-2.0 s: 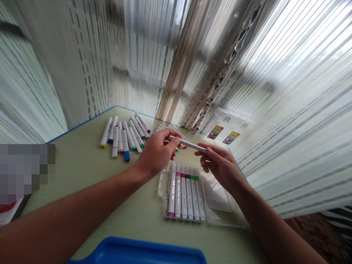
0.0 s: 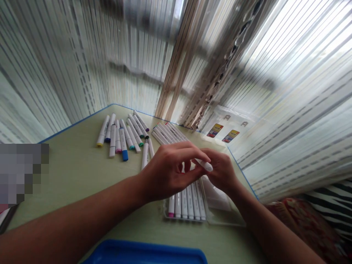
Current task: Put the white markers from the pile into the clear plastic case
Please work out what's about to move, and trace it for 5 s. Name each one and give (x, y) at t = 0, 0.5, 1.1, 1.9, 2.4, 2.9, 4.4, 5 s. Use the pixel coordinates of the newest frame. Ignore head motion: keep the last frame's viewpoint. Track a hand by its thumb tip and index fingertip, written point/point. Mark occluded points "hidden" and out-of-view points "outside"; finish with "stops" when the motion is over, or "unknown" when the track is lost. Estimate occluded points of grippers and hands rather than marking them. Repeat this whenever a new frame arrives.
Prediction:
white marker with dark red end: (203, 164) (202, 162) (203, 160) (203, 161) (192, 142) (199, 161) (193, 157) (198, 173)
left hand: (204, 170)/(211, 165) (204, 169)/(210, 163) (204, 167)/(209, 160) (202, 167)/(209, 161) (188, 138)/(184, 133) (188, 158)/(186, 157) (185, 135)/(184, 137) (192, 149)/(193, 144)
right hand: (199, 163)/(191, 156) (197, 163)/(192, 159) (197, 163)/(196, 164) (195, 163)/(194, 163) (200, 155)/(198, 152) (205, 168)/(209, 163) (197, 161)/(195, 164) (197, 164)/(190, 148)

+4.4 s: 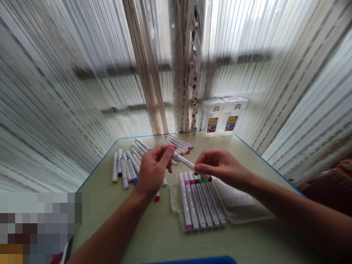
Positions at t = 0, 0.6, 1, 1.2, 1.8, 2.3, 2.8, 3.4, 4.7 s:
white marker with dark red end: (191, 165) (201, 179) (208, 158) (205, 162) (204, 166) (204, 167) (206, 171) (222, 191) (218, 192)
left hand: (175, 149)/(177, 149) (187, 158)/(189, 151) (189, 162)/(191, 160) (193, 167)/(194, 163) (210, 192)/(212, 182) (209, 190)/(213, 179) (212, 197)/(216, 182) (228, 236)/(233, 224) (225, 221)/(232, 215)
right hand: (194, 169)/(196, 171) (195, 171)/(187, 157) (203, 151)/(200, 137) (201, 156)/(198, 142) (199, 154)/(198, 147) (199, 155)/(197, 149) (199, 155)/(197, 151) (211, 169)/(211, 163) (212, 178)/(211, 167)

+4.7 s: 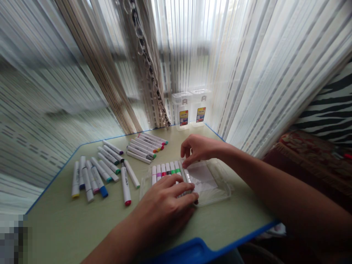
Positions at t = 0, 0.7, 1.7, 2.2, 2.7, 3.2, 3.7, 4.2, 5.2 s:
white marker with dark red end: (189, 182) (188, 180) (186, 178) (182, 176) (184, 186) stops
white marker with grey end: (139, 157) (139, 157) (139, 157) (139, 157) (139, 157) (139, 157) (136, 155) (131, 151) (167, 156)
left hand: (193, 208)/(200, 201) (195, 206)/(199, 201) (196, 206)/(195, 200) (197, 210)/(192, 196) (175, 180)/(175, 177) (138, 161)/(143, 157) (146, 164)/(149, 163) (120, 143)/(120, 139) (162, 161)/(163, 158)
right hand: (184, 170)/(183, 160) (184, 168)/(183, 161) (181, 159)/(184, 161) (177, 156)/(181, 160) (174, 155)/(177, 159) (174, 156)/(176, 159) (174, 156)/(175, 159) (169, 150)/(172, 156) (163, 161)/(166, 159)

